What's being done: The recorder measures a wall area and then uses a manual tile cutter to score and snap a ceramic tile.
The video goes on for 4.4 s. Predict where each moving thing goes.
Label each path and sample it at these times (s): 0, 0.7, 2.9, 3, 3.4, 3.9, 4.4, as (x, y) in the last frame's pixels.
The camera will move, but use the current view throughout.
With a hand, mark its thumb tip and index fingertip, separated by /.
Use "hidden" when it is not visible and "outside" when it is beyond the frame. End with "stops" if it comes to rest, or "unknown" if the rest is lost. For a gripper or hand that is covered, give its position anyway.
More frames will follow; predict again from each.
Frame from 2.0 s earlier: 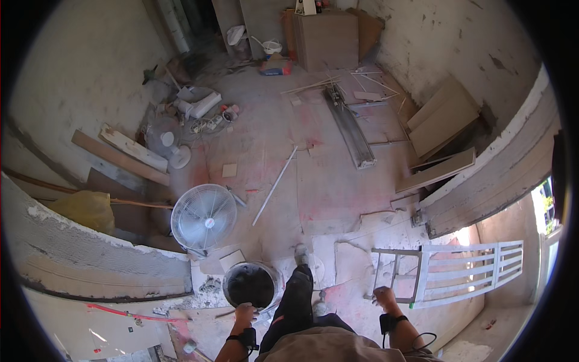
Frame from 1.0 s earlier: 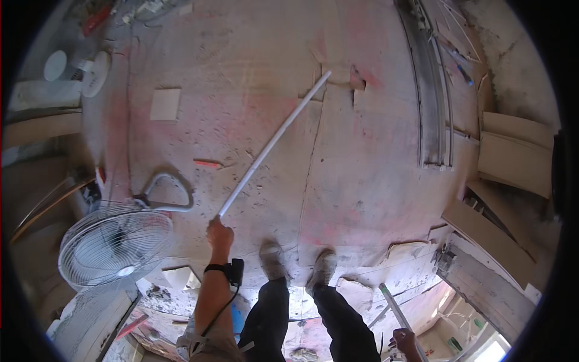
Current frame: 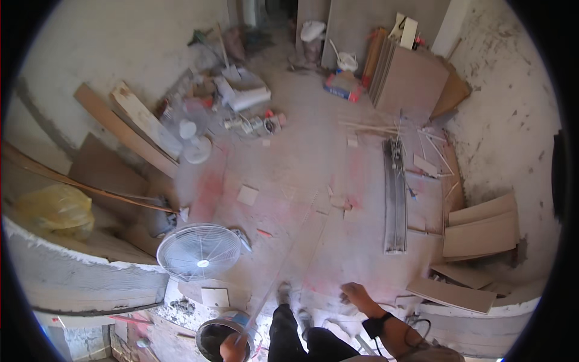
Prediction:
long metal ruler: (258, 308) outside (116, 339) (116, 339) (119, 334) stops
left hand: (245, 336)/(240, 336) outside outside outside outside outside outside
right hand: (344, 286)/(341, 290) outside (128, 340)/(129, 343) (128, 340)/(129, 342) (129, 334)/(131, 336) stops

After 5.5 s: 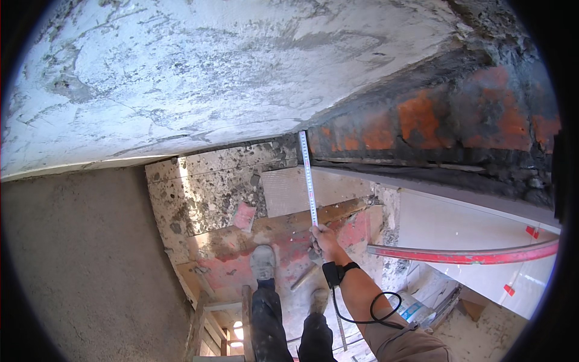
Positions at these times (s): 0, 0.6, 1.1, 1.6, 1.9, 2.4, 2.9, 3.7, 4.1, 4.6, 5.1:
long metal ruler: (315, 223) (313, 222) (312, 222) (332, 252) (409, 287) (404, 285) (402, 290) (412, 295) (418, 309) (408, 350) outside
left hand: outside outside outside outside (230, 349)/(225, 351) (216, 350)/(215, 353) (207, 345)/(208, 348) (207, 342)/(211, 346) (205, 337)/(209, 342) (192, 327)/(198, 329) (290, 328)/(281, 306)
right hand: (313, 224)/(311, 229) (310, 223)/(308, 227) (310, 223)/(308, 228) (337, 259)/(337, 264) (409, 302)/(402, 306) (402, 294)/(393, 300) (401, 299)/(390, 304) (412, 304)/(399, 309) (418, 317)/(407, 323) (413, 359)/(403, 358) outside

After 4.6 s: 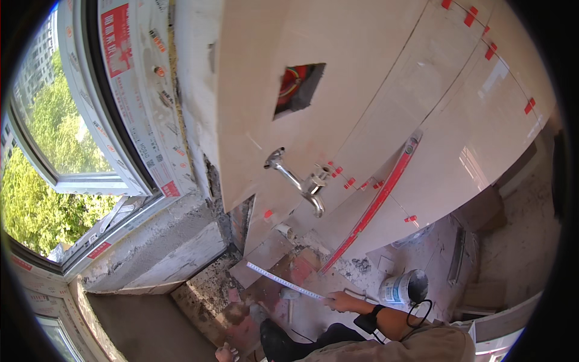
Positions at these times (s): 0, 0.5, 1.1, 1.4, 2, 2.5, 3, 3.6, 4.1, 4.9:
long metal ruler: (317, 296) (381, 339) outside outside (460, 343) (471, 322) (470, 318) (476, 315) (480, 311) (483, 302)
left hand: (225, 342)/(231, 346) (265, 318)/(257, 312) (377, 305)/(373, 304) (385, 299)/(381, 302) (423, 287)/(422, 287) (442, 275)/(441, 276) (475, 258)/(474, 258) (484, 287)/(482, 287) (485, 311)/(483, 312) (481, 312)/(479, 314)
right hand: (323, 298)/(326, 303) (382, 342)/(376, 347) outside outside (459, 343)/(457, 346) (471, 321)/(467, 325) (471, 316)/(467, 319) (477, 316)/(475, 316) (481, 311)/(479, 311) (484, 302)/(483, 302)

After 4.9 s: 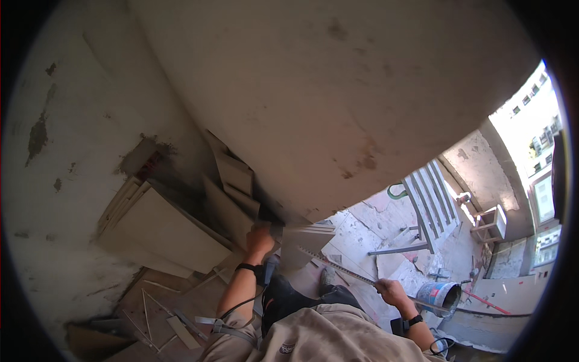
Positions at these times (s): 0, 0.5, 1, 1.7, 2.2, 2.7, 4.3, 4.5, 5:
long metal ruler: (369, 282) (351, 300) (340, 289) (329, 275) (322, 256) (329, 261) (265, 183) (265, 182) (267, 179)
wide beige tile: (226, 210) (229, 218) (214, 238) (207, 236) (171, 212) stops
left hand: (269, 231)/(267, 224) (266, 241)/(264, 240) (239, 266)/(239, 266) (239, 257)/(237, 256) (232, 172)/(222, 171) (239, 162)/(225, 164) (216, 140)/(215, 135) stops
right hand: (378, 285)/(377, 284) (359, 304)/(359, 305) (350, 290)/(350, 290) (337, 280)/(337, 279) (331, 264)/(332, 262) (337, 272)/(338, 271) (269, 187)/(273, 191) stops

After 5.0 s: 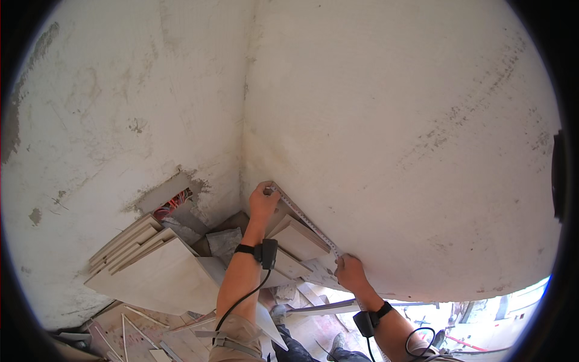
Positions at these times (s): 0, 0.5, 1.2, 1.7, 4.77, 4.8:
long metal ruler: (335, 251) (334, 249) (344, 268) (372, 302) (432, 264) (430, 265)
long narrow beige tile: (299, 241) (299, 241) (299, 241) (302, 246) outside outside
left hand: (278, 190)/(273, 182) (277, 191)/(271, 182) (270, 217)/(263, 214) (298, 226)/(280, 224) unknown
right hand: (338, 257)/(340, 261) (339, 257)/(340, 261) (349, 277)/(349, 277) (380, 309)/(378, 311) (435, 270)/(433, 269) (435, 269)/(433, 268)

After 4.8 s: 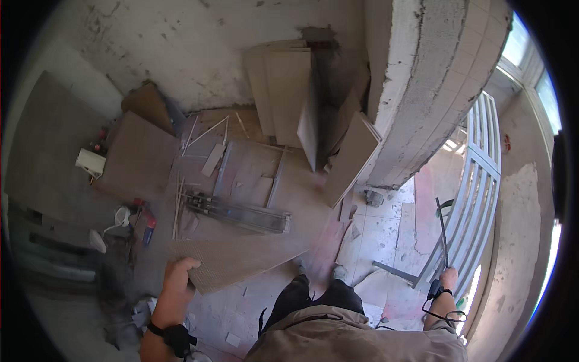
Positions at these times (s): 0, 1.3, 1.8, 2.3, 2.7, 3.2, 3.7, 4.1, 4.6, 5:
long narrow beige tile: (237, 259) (197, 286) (139, 231) (133, 237) (175, 244) (218, 248) (231, 242) (237, 238) (241, 233) (237, 229)
left hand: (192, 260)/(198, 248) (178, 284)/(182, 280) (164, 264)/(144, 255) (166, 245)/(165, 244) (160, 244)/(165, 239) (200, 247)/(207, 244) (219, 241)/(224, 236) (223, 236)/(229, 232) (230, 230)/(235, 228) (236, 228)/(238, 229)
right hand: (447, 267)/(446, 267) (198, 274)/(202, 266) (140, 240)/(146, 237) (147, 235)/(146, 228) (286, 229)/(291, 233) (286, 213)/(289, 215) (259, 205)/(262, 207) (250, 203)/(255, 205) (229, 214)/(232, 210) (250, 209)/(254, 207)

